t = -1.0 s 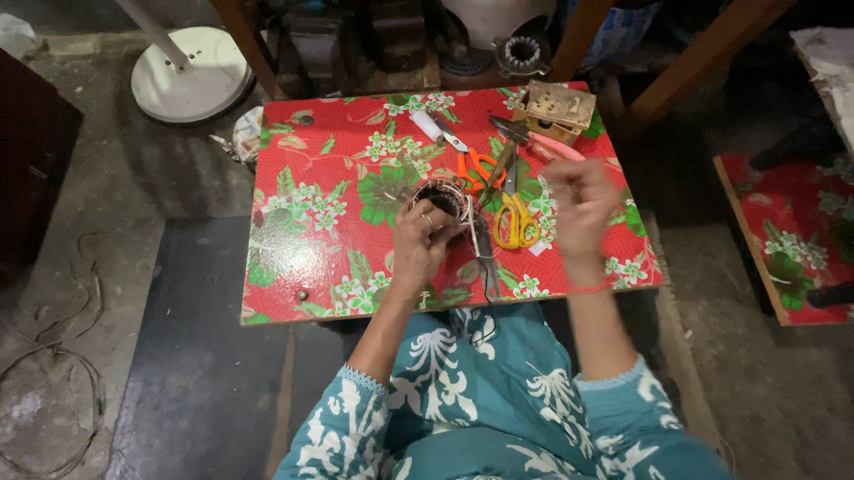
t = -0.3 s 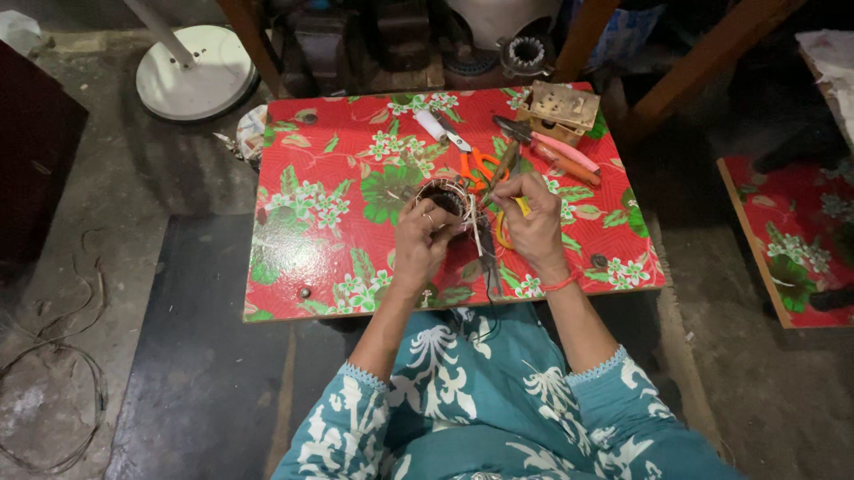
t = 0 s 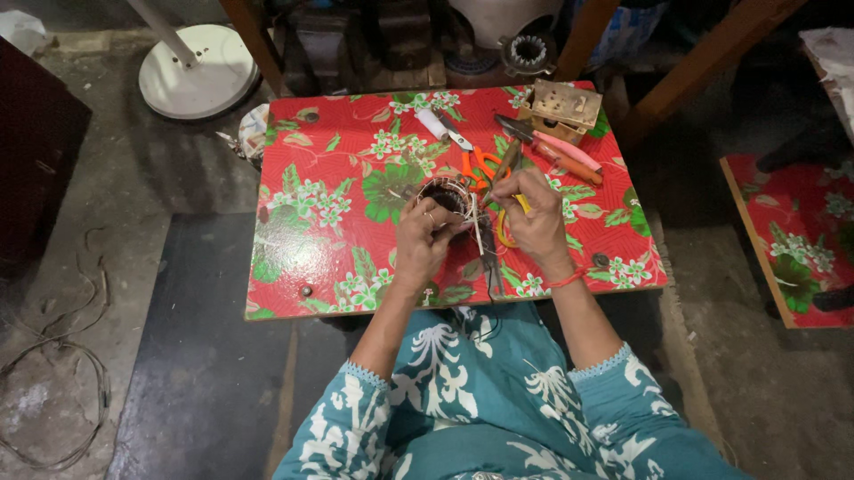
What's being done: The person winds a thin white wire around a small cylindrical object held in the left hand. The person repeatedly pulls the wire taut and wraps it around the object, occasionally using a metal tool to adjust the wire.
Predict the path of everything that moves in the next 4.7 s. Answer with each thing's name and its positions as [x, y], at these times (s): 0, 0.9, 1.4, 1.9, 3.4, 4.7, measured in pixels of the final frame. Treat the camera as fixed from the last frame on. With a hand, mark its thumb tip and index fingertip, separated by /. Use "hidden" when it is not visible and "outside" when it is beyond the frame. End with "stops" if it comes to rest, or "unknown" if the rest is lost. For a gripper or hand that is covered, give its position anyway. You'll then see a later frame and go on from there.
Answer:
thin white wire: [483, 203] [484, 214] [489, 231] [481, 232] [483, 206] [498, 239]
right hand: [497, 196]/[501, 194] [495, 211]/[494, 202] [509, 243]/[490, 223] [502, 221]/[484, 216] [500, 213]/[503, 196] [525, 241]/[525, 238]

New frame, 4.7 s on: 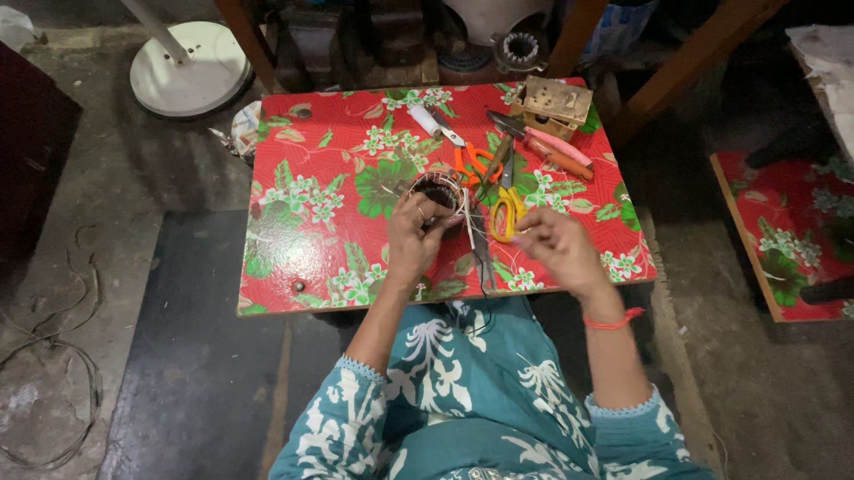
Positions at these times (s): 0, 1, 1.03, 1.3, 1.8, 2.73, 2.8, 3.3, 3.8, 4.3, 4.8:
thin white wire: [491, 235] [498, 217] [499, 217] [502, 225] [470, 211] [469, 212] [470, 212] [470, 214] [470, 215] [470, 215] [480, 220]
right hand: [518, 237]/[519, 233] [528, 228]/[532, 239] [535, 226]/[541, 238] [546, 231]/[551, 236] [476, 218]/[475, 204] [476, 216]/[477, 208] [476, 216]/[478, 209] [480, 222]/[481, 213] [493, 221]/[484, 215] [497, 226]/[487, 220] [498, 228]/[502, 231]

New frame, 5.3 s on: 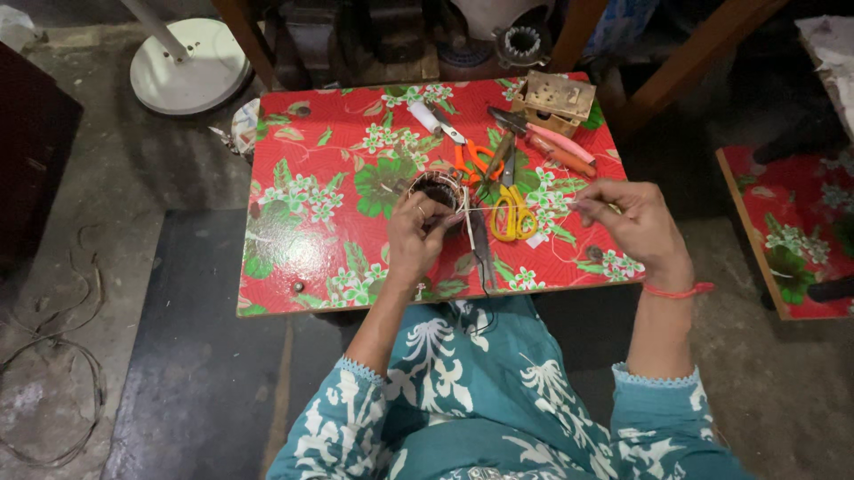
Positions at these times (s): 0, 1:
thin white wire: [518, 207] [460, 225]
right hand: [573, 209]/[568, 208] [458, 234]/[465, 225]

